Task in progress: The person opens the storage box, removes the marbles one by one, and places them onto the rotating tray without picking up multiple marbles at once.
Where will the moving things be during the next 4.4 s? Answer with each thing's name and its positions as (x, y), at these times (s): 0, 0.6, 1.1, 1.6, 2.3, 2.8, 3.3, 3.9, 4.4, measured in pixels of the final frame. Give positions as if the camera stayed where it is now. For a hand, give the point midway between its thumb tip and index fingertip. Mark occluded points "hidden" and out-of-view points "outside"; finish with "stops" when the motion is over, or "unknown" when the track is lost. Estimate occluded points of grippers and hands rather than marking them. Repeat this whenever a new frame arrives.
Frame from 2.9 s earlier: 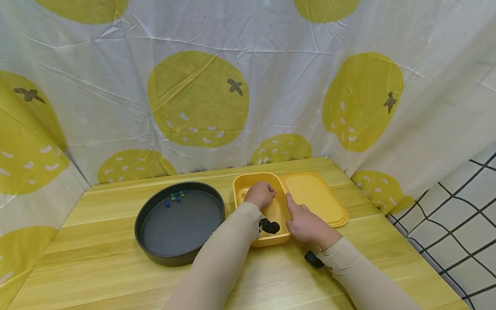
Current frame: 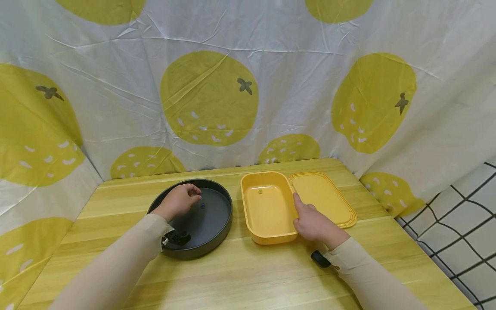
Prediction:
left hand: (205, 197) (220, 190) (252, 186) (277, 187) (280, 200) (270, 200) (266, 196) (279, 194) (286, 196)

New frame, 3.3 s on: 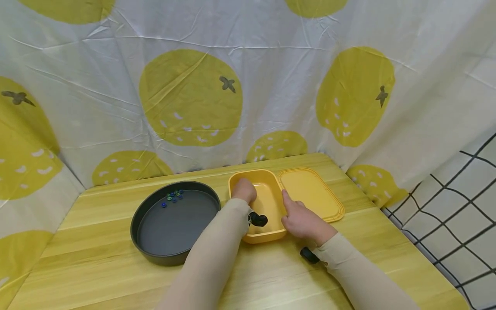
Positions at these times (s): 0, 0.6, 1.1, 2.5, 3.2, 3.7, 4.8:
clear greenish glass marble: (241, 194) (241, 194) hidden hidden hidden (267, 194) (226, 183)
left hand: (255, 195) (267, 191) (275, 194) (274, 194) (275, 194) (277, 194) (243, 182)

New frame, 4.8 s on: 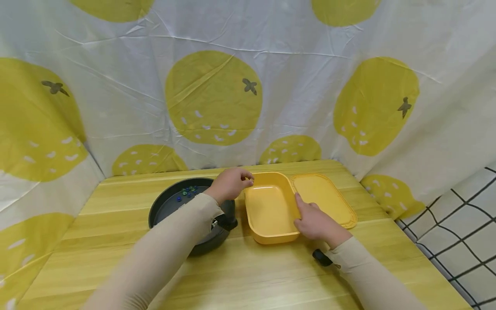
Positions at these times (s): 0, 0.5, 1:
clear greenish glass marble: (251, 181) (209, 191) hidden
left hand: (259, 182) (217, 192) (198, 203)

